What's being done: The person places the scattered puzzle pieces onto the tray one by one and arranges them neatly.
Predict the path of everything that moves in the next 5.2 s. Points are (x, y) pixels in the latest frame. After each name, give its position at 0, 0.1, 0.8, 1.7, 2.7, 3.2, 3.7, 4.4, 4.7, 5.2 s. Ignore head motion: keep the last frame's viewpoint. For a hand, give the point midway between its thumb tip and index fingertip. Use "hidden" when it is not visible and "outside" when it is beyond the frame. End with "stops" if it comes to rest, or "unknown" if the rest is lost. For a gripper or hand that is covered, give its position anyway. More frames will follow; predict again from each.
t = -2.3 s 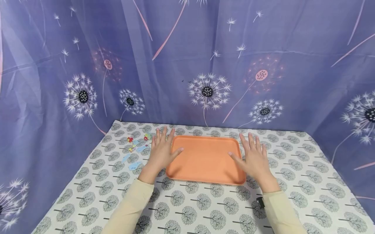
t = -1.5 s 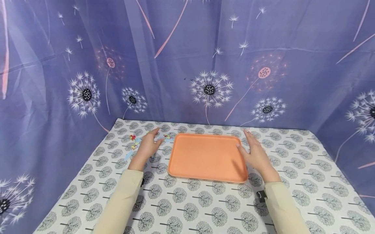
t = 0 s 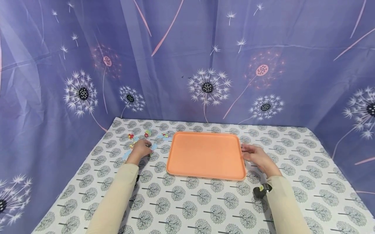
blue and pale green puzzle piece: (154, 147) (154, 147) (154, 146) (159, 146) (196, 133) (216, 135) (226, 138) (230, 142) stops
left hand: (154, 149) (154, 149) (154, 149) (159, 144) (197, 132) (218, 135) (227, 138) (232, 142) stops

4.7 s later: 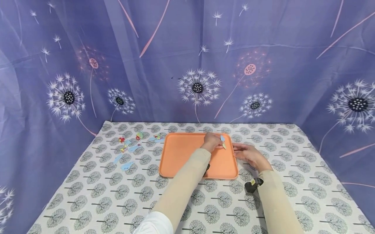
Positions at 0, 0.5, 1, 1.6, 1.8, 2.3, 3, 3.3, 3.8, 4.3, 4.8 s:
left hand: (225, 141) (224, 141) (221, 139) (210, 132) (203, 132) (186, 134) (154, 142) (139, 148) (128, 157) (128, 162) (131, 165)

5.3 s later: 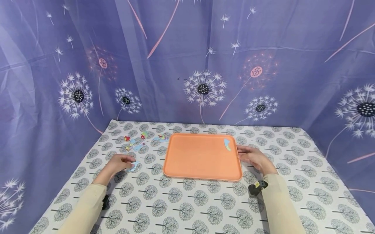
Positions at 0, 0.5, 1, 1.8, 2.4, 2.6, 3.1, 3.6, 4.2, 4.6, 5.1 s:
wide light blue puzzle piece: (134, 166) (136, 163) (149, 151) (184, 138) (203, 133) (206, 133) (215, 135) (218, 141) (218, 143) stops
left hand: (136, 164) (137, 159) (148, 150) (184, 138) (202, 133) (207, 133) (215, 136) (218, 141) (219, 143) stops

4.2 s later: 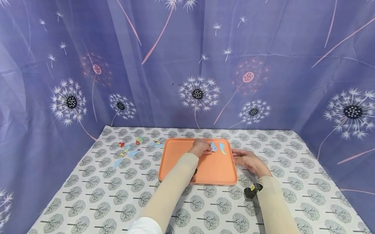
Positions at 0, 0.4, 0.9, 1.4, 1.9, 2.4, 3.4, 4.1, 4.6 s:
left hand: (214, 147) (214, 147) (214, 147) (212, 145) (202, 140) (185, 138) (156, 141) (159, 145) (160, 145)

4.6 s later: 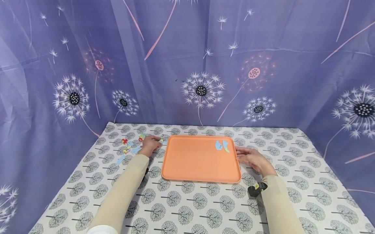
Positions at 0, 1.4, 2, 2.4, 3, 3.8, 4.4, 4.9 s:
blue and yellow puzzle piece: (162, 140) (178, 135) (195, 136) (204, 138) (209, 143) stops
left hand: (163, 142) (178, 134) (196, 135) (204, 138) (210, 143) (211, 145) (210, 145) (206, 142)

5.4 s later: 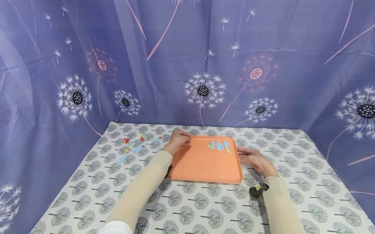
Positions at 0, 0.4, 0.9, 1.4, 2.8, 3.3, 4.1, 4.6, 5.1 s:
narrow light blue puzzle piece: (122, 159) (122, 159) (122, 159) (122, 159) (125, 158) (126, 158) (154, 144) (170, 138) (185, 138)
left hand: (193, 137) (174, 135) (147, 139) (127, 147) (126, 159) (128, 156) (155, 140) (171, 135) (186, 135)

